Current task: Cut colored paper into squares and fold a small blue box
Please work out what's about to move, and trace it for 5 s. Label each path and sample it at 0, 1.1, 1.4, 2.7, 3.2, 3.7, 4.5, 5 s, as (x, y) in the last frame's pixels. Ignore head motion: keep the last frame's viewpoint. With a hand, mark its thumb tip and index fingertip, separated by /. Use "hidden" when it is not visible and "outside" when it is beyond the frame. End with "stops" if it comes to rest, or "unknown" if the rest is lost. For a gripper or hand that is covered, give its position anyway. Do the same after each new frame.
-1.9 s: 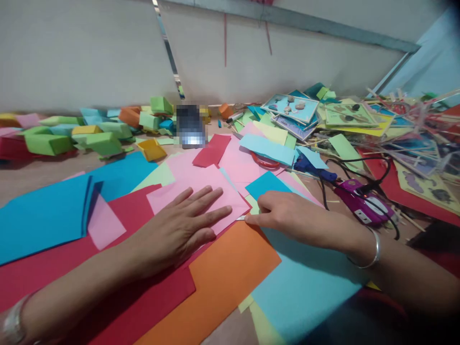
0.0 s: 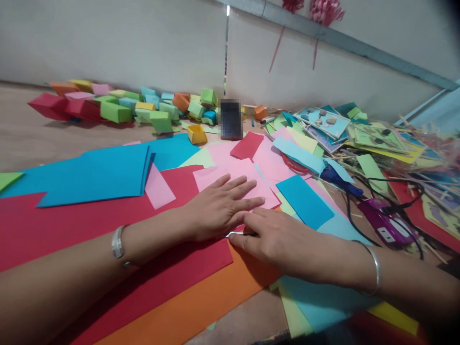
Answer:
small blue paper square: (111, 172) (111, 172) (111, 172) hidden hidden (56, 66) (156, 146) (221, 177)
large blue paper squares: (79, 189) (79, 189) (79, 189) hidden hidden (38, 168) (152, 203) (225, 223)
large pink paper square: (234, 187) (241, 194) (233, 192) (233, 192) (231, 198) (227, 205) (282, 177) (333, 150)
metal craft knife: (234, 234) hidden hidden hidden hidden hidden (303, 196) (303, 196)
left hand: (253, 215)/(263, 202) (248, 192)/(254, 178) (132, 159)/(151, 122) unknown
right hand: (231, 239)/(236, 234) (275, 187)/(262, 189) (267, 196)/(253, 194) (249, 159)/(260, 163) (251, 163)/(258, 169) (235, 165)/(243, 168) unknown

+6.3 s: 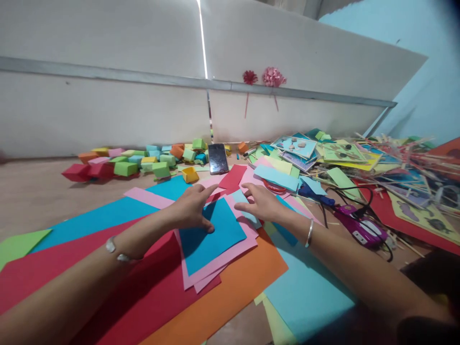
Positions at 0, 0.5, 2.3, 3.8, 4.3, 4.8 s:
small blue paper square: (213, 235) (214, 220) (110, 119) (136, 216) (135, 213) (136, 193)
large pink paper square: (219, 257) (216, 247) (147, 118) (150, 225) (132, 216) (132, 216)
large pink paper square: (210, 279) (213, 256) (152, 135) (137, 243) (121, 243) (121, 243)
wide pink paper offcut: hidden hidden (231, 196) (258, 181) stops
light blue paper strip: (242, 207) (242, 196) hidden hidden hidden hidden
left hand: (212, 229)/(216, 185) (215, 211)/(222, 174) (117, 122)/(133, 121) (141, 221)/(118, 210) (119, 217)/(100, 226) (126, 194)/(128, 206)
right hand: (233, 206)/(239, 188) (234, 214)/(233, 197) (242, 198)/(240, 202) unknown

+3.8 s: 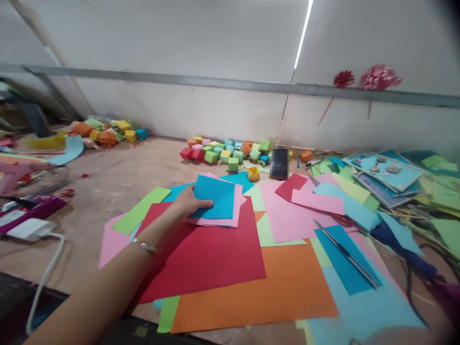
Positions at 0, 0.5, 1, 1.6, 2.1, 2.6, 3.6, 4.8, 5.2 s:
small blue paper square: (214, 197) (214, 195) (223, 185) (295, 225) (289, 221) (293, 219) (277, 243) (278, 204) (282, 200)
large pink paper square: (226, 213) (219, 202) stops
left hand: (217, 203)/(204, 188) (205, 194)/(196, 197) (219, 186)/(215, 193) (291, 212)/(276, 219) (278, 204)/(272, 208) (272, 195)/(277, 203) (274, 204)/(273, 203) (271, 198)/(264, 204) (277, 205)/(271, 208)

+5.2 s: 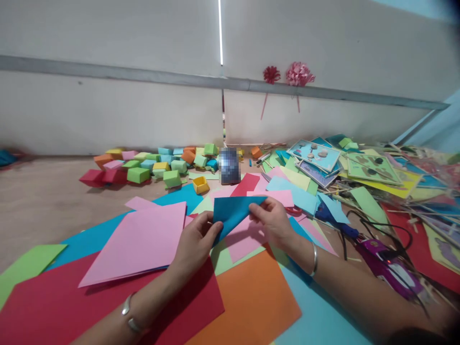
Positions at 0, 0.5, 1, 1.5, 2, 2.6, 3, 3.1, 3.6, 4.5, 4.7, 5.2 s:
small blue paper square: (231, 213) (234, 214) (224, 199) (238, 212) (238, 216) (233, 204) (226, 239) (224, 250) (221, 225) (231, 215) (235, 215) (231, 226)
left hand: (225, 221)/(221, 224) (236, 231)/(226, 238) (224, 221)/(217, 225) (239, 236)/(228, 245) (238, 238)/(229, 245) (225, 219)/(225, 223) (212, 225)/(247, 239) (224, 239)/(248, 242) (230, 235)/(236, 221) (221, 225)/(221, 214) (215, 229)/(218, 226) (224, 223)/(222, 229)
right hand: (247, 205)/(249, 208) (244, 208)/(251, 213) (266, 183)/(264, 185) (245, 211)/(251, 219) (253, 207)/(253, 197) (252, 203)/(254, 199) (246, 224)/(242, 216) (242, 228)/(235, 216) (235, 235)/(222, 223) (253, 214)/(256, 219) (255, 212)/(258, 217) (250, 229)/(242, 221)

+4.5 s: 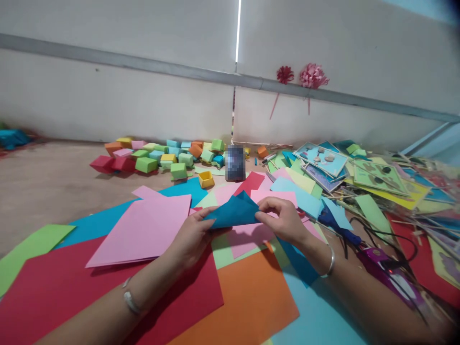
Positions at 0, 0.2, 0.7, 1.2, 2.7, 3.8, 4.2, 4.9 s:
small blue paper square: (236, 212) (240, 212) (236, 222) (243, 243) (239, 245) (244, 231) stops
metal craft knife: hidden hidden hidden hidden (292, 239) (326, 240) stops
left hand: (226, 220)/(226, 210) (220, 224)/(222, 221) (229, 219)/(227, 224) (239, 234)/(237, 240) (236, 228)/(232, 234) (234, 231)/(233, 228) (229, 233)/(231, 234) (234, 242)/(243, 240)
right hand: (258, 213)/(261, 218) (260, 211)/(263, 215) (254, 227)/(247, 219) (246, 224)/(242, 230) (310, 247)/(307, 248) (248, 210)/(248, 215) stops

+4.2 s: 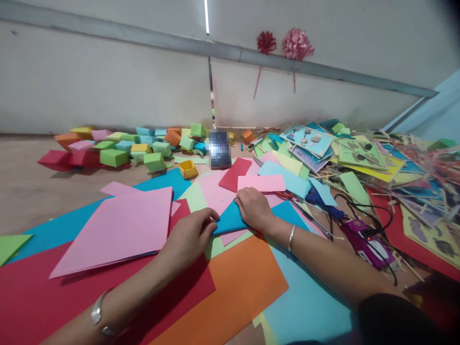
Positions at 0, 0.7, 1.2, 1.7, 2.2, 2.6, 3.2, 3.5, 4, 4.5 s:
small blue paper square: (231, 219) (234, 217) (229, 221) (233, 217) (239, 217) (247, 216) (245, 217) (246, 216) (237, 218) (234, 211)
left hand: (216, 222)/(219, 222) (222, 230)/(232, 227) (210, 253)/(217, 253) (220, 232)/(222, 238) (227, 226)/(237, 211) (222, 228)/(236, 213) (227, 226)/(236, 212) (221, 229)/(235, 214) (204, 260)/(207, 266) (216, 229)/(217, 218)
right hand: (237, 198)/(237, 202) (235, 199)/(236, 201) (236, 200)/(235, 202) (236, 199)/(235, 201) (246, 192)/(243, 194) (249, 241)/(239, 229) (280, 239)/(271, 232) (249, 240)/(241, 229) (268, 236)/(256, 224) (248, 224)/(249, 204)

